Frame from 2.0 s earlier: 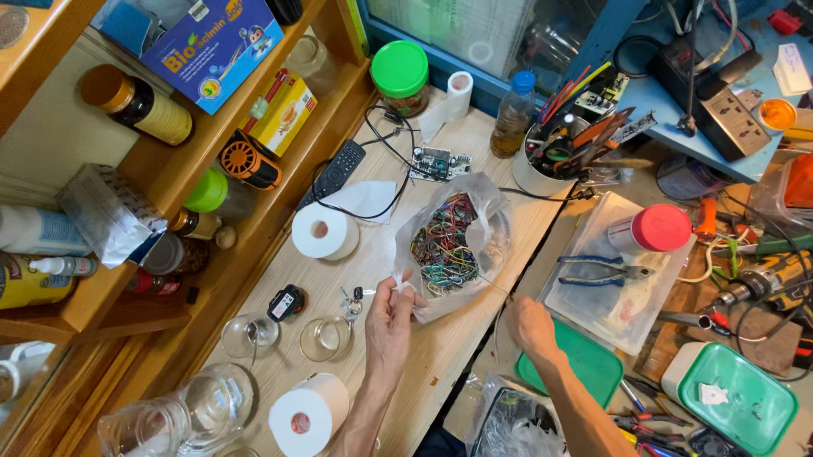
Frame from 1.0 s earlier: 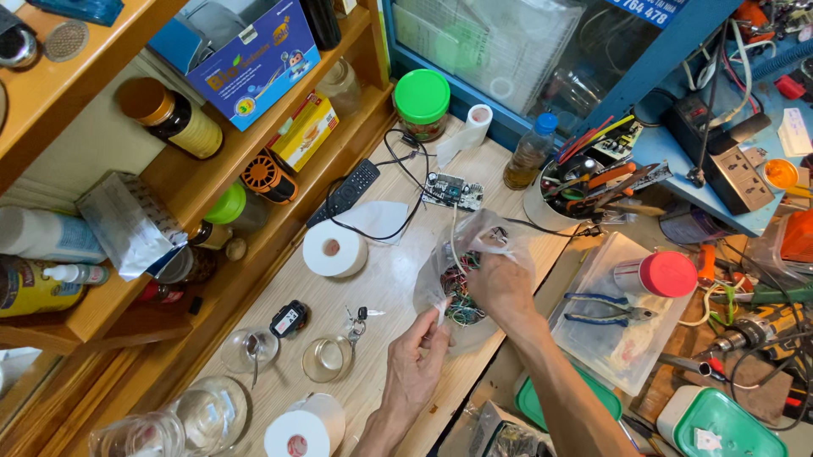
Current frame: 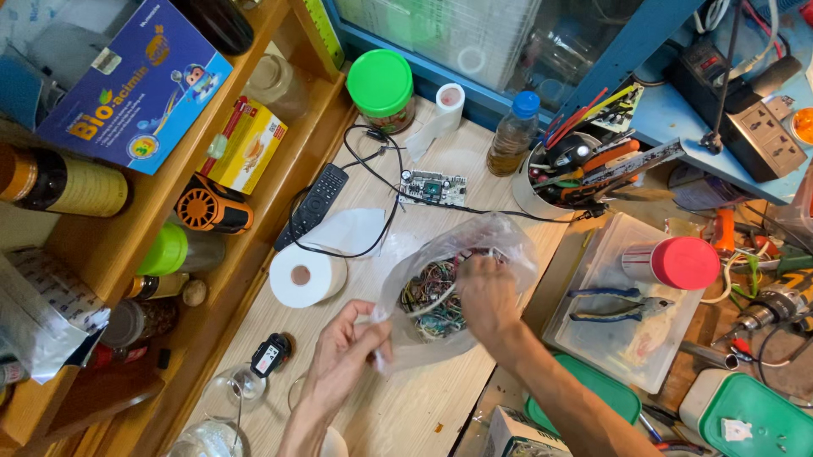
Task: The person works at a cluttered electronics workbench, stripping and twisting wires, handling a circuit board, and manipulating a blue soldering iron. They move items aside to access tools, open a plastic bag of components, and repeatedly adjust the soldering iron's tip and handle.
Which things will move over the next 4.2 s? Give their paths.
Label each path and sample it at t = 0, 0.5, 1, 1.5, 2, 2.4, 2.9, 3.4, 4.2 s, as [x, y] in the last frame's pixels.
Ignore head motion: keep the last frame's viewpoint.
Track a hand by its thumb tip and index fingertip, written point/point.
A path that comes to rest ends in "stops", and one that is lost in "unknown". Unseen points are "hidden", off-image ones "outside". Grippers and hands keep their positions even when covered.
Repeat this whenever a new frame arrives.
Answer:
small circuit board: [433, 189] [435, 186] [434, 167] [498, 164] [452, 113] [692, 439] outside outside [661, 378]
left hand: [385, 325]/[388, 316] [417, 194]/[419, 159] [418, 189]/[416, 152] [469, 187]/[479, 143] [486, 129]/[448, 129] outside/[707, 438] outside outside [560, 359]/[551, 337]
right hand: [481, 285]/[474, 275] [464, 369]/[466, 336] [560, 436]/[564, 411] [573, 453]/[581, 428] outside outside/[757, 453] outside/[765, 455] outside outside

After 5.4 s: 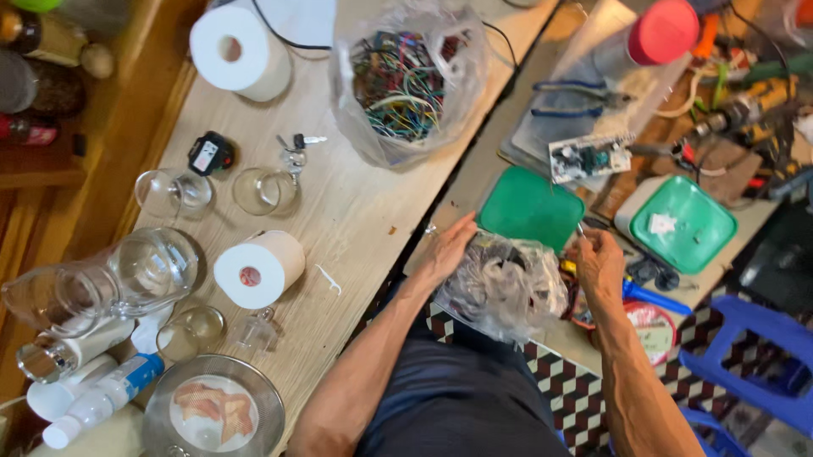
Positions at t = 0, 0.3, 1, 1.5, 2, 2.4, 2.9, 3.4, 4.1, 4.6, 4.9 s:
crumpled plastic bag of components: [503, 284] [522, 305] [534, 332] [719, 427] outside [656, 453] outside outside outside [641, 440] [650, 443]
clear plastic bag with black parts: hidden hidden hidden [510, 335] [509, 317] [517, 320] [531, 339] [461, 276] [494, 306] [518, 336] [512, 317]
left hand: [470, 228]/[471, 217] [499, 309]/[489, 268] [501, 337]/[502, 324] [459, 346]/[459, 326] [511, 348]/[527, 330] [495, 301]/[503, 305] [494, 300]/[506, 310] [402, 252]/[425, 254] [441, 275]/[467, 277] [502, 296]/[512, 307] [543, 292]/[536, 284]
right hand: [583, 240]/[582, 240] [531, 331]/[585, 294] [535, 340]/[538, 323] [739, 456]/[756, 446] outside outside outside/[697, 453] outside outside/[663, 446] [654, 444]/[668, 432] [664, 447]/[678, 435]

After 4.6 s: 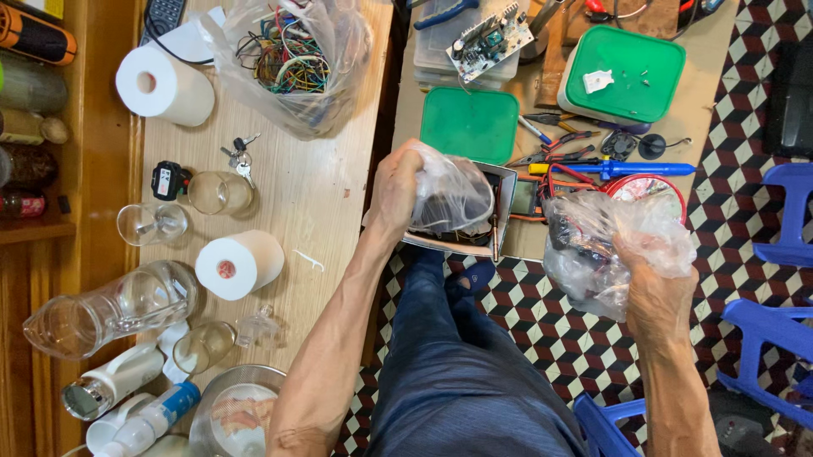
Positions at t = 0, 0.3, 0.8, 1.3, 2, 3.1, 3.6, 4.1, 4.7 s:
crumpled plastic bag of components: [610, 248] [617, 245] [597, 240] [448, 195] [462, 189] [451, 199] [458, 164] stops
clear plastic bag with black parts: [447, 193] [463, 204] [470, 205] hidden hidden hidden hidden hidden hidden
small open cardboard box: [460, 209] [460, 209] [460, 209] [441, 203] [464, 191] [448, 202] [458, 172] stops
blue soldering tool with yellow end: [610, 169] [610, 169] [610, 169] [610, 169] [610, 169] [610, 169] [610, 169] [580, 137] outside
left hand: [415, 162]/[431, 170] [477, 167]/[474, 168] [442, 203]/[440, 178] [462, 235]/[461, 228] [444, 192]/[447, 171] [451, 178]/[446, 164] [536, 171]/[541, 147] [621, 159]/[629, 146] outside
right hand: [620, 243]/[633, 230] [629, 240]/[641, 227] [603, 238]/[619, 208] [477, 186]/[476, 185] [469, 222]/[472, 183] [607, 256]/[628, 233] [729, 324]/[737, 304] outside outside

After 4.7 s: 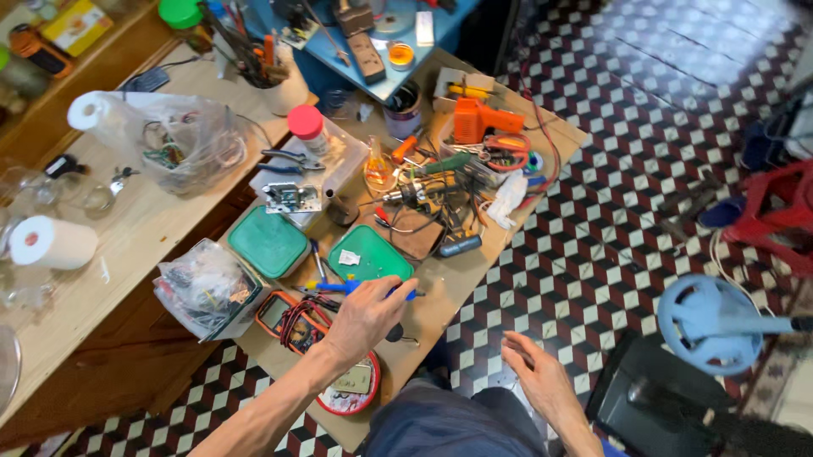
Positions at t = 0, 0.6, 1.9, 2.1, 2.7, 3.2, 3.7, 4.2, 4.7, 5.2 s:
blue soldering tool with yellow end: [366, 288] [457, 155] [463, 130] [457, 130] [453, 154] [412, 203] [395, 205] [404, 216] [367, 184] [403, 183]
left hand: [403, 307]/[412, 280] [421, 126]/[404, 112] [391, 121]/[408, 115] [388, 128]/[400, 123] [386, 157]/[399, 154] [327, 248]/[339, 235] [346, 226]/[360, 217] [313, 239]/[332, 228] [282, 214]/[249, 239] [418, 207]/[390, 170]
right hand: [508, 352]/[509, 335] [471, 193]/[458, 163] [483, 160]/[465, 151] [479, 157]/[462, 147] [473, 176]/[459, 170] [455, 167]/[443, 170] [407, 184]/[406, 202] [415, 157]/[396, 188] [435, 142]/[424, 156] [454, 126]/[444, 139]

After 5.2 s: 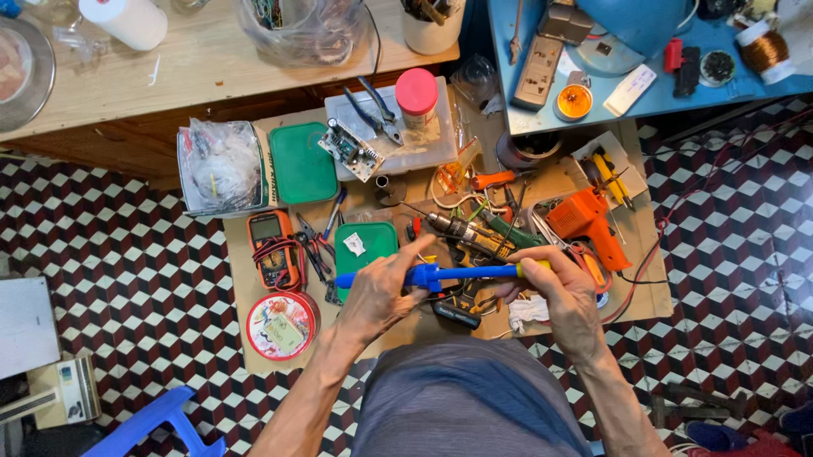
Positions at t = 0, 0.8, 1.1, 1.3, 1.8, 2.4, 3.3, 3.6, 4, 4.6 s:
blue soldering tool with yellow end: [429, 275] [453, 270] [460, 276] [467, 279] [478, 274] [500, 265] [534, 179] [537, 175] [537, 180] [511, 195]
left hand: [428, 295]/[432, 242] [448, 284]/[452, 251] [461, 296]/[456, 266] [457, 299]/[454, 274] [480, 292]/[466, 278] [513, 277]/[493, 295] [553, 179]/[544, 207] [559, 172]/[549, 203] [559, 180]/[535, 207] [538, 139]/[537, 145]
right hand: [531, 263]/[512, 258] [601, 244]/[581, 234] [560, 243]/[544, 253] [565, 240]/[544, 252] [541, 216]/[516, 226] [572, 162]/[542, 197] [576, 97]/[560, 93] [571, 101]/[555, 99] [593, 86]/[578, 85] [578, 81]/[565, 78]

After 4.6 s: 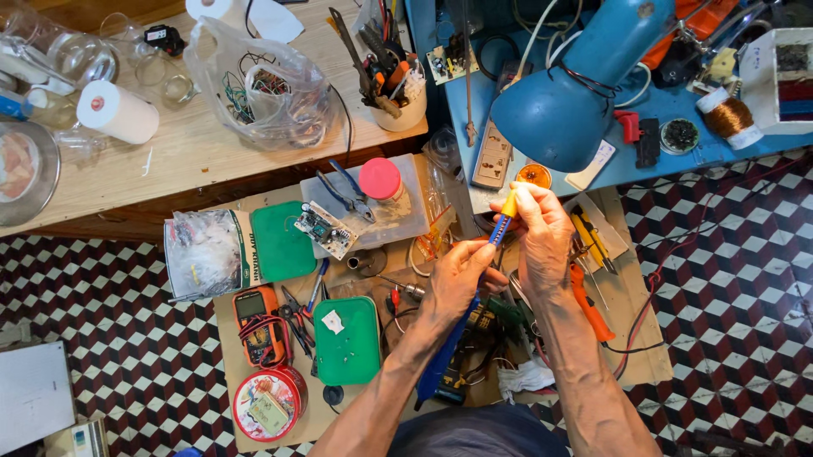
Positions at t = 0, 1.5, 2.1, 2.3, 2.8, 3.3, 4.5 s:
blue soldering tool with yellow end: [467, 302] [480, 278] [481, 283] [482, 286] [484, 284] [482, 283] [462, 295]
left hand: [490, 247]/[496, 244] [458, 206]/[464, 213] [458, 219]/[466, 220] [457, 221]/[462, 219] [448, 216]/[449, 215] [426, 193]/[434, 186] [430, 236]/[445, 231]
right hand: [524, 193]/[514, 186] [478, 280]/[465, 291] [476, 286]/[467, 274] [478, 288]/[467, 279] [478, 290]/[469, 277] [479, 293]/[468, 285] [442, 285]/[439, 279]

